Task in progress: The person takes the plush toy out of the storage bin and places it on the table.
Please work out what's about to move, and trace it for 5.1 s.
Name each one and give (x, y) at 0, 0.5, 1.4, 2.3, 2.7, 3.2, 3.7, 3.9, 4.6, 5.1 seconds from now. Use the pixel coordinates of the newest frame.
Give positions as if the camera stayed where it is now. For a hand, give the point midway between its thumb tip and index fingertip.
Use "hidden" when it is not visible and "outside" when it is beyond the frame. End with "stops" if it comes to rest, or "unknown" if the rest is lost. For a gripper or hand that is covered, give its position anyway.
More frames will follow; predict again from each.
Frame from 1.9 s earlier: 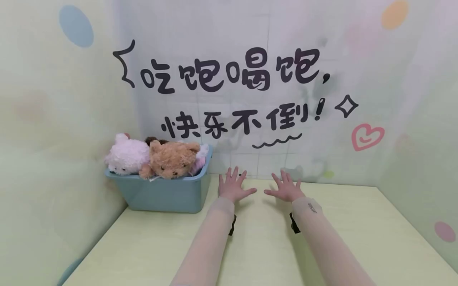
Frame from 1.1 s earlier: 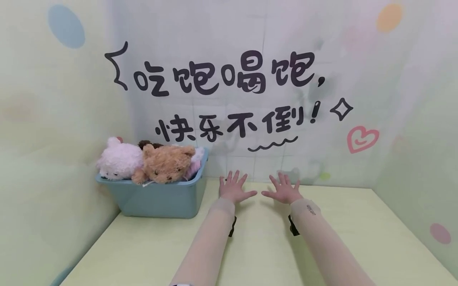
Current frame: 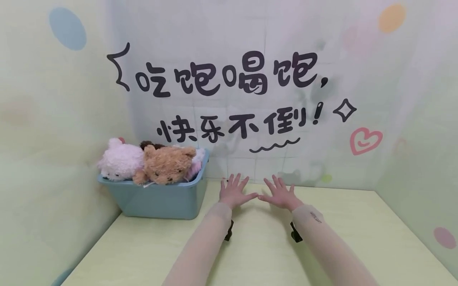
tan teddy bear in pink hoodie: (170, 166) (170, 166) (170, 166) (170, 166) (165, 168) (168, 165) (172, 161) (175, 156) (182, 144) (190, 128)
left hand: (246, 185) (243, 191) (173, 210) (152, 196) (151, 196) (152, 195) (157, 193) (158, 192) (162, 186) (162, 186)

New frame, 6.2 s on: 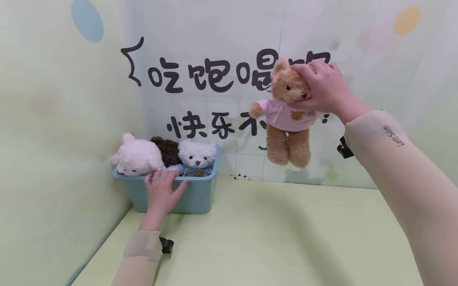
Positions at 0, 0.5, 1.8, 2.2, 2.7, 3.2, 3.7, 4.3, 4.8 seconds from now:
tan teddy bear in pink hoodie: (289, 114) (309, 124) (310, 158) (308, 167) (304, 177) (308, 178) (307, 178) (295, 181) (295, 181)
right hand: (285, 89) (303, 101) (302, 140) (300, 150) (297, 164) (299, 162) (298, 160) (296, 154) (255, 141)

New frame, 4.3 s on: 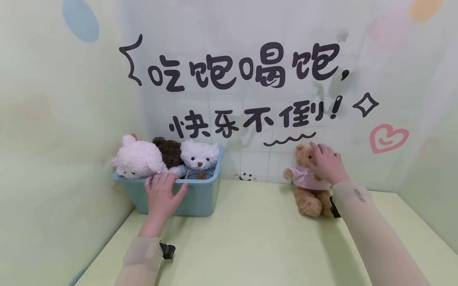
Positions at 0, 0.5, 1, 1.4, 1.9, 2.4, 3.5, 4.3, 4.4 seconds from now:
white teddy bear in blue hoodie: (200, 164) (200, 164) (200, 164) (200, 164) (199, 164) (198, 166) (195, 160) (206, 132) (208, 127)
right hand: (303, 153) (259, 139) (209, 142) (190, 148) (186, 153) (182, 155) (181, 146) (200, 100) (203, 94)

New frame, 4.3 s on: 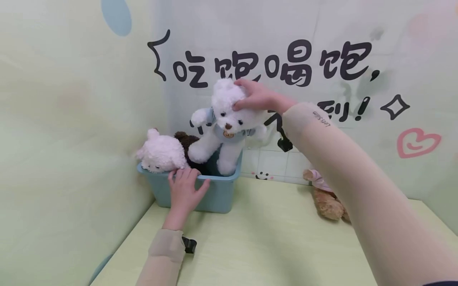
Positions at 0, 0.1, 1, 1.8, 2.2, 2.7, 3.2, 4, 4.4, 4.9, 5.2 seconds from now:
white teddy bear in blue hoodie: (229, 130) (231, 125) (243, 133) (242, 147) (242, 147) (242, 145) (260, 130) (285, 145) (282, 160) (276, 170) (275, 176)
right hand: (227, 96) (230, 90) (240, 90) (235, 110) (225, 117) (231, 117) (246, 104) (269, 118) (265, 136) (263, 151) (264, 161)

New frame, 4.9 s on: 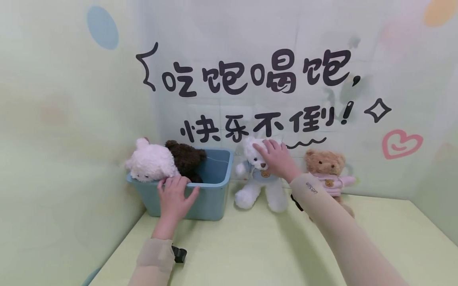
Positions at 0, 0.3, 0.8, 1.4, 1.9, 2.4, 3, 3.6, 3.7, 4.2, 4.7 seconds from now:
pale pink plush lamb: (152, 161) (152, 161) (152, 161) (152, 161) (152, 161) (152, 161) (148, 165) (172, 164) (172, 163) (175, 162) (180, 160)
right hand: (252, 156) (254, 166) (255, 167) (257, 167) (231, 155) (170, 157) (133, 180) (164, 158) (166, 157) (173, 150) (175, 145)

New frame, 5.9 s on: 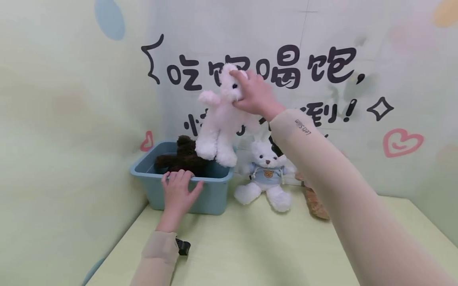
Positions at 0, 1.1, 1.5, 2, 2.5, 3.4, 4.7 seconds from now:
pale pink plush lamb: (225, 118) (318, 132) (338, 146) (350, 163) (358, 182) (354, 210) (350, 228)
right hand: (226, 88) (316, 100) (336, 113) (350, 132) (355, 149) (344, 177) (327, 190)

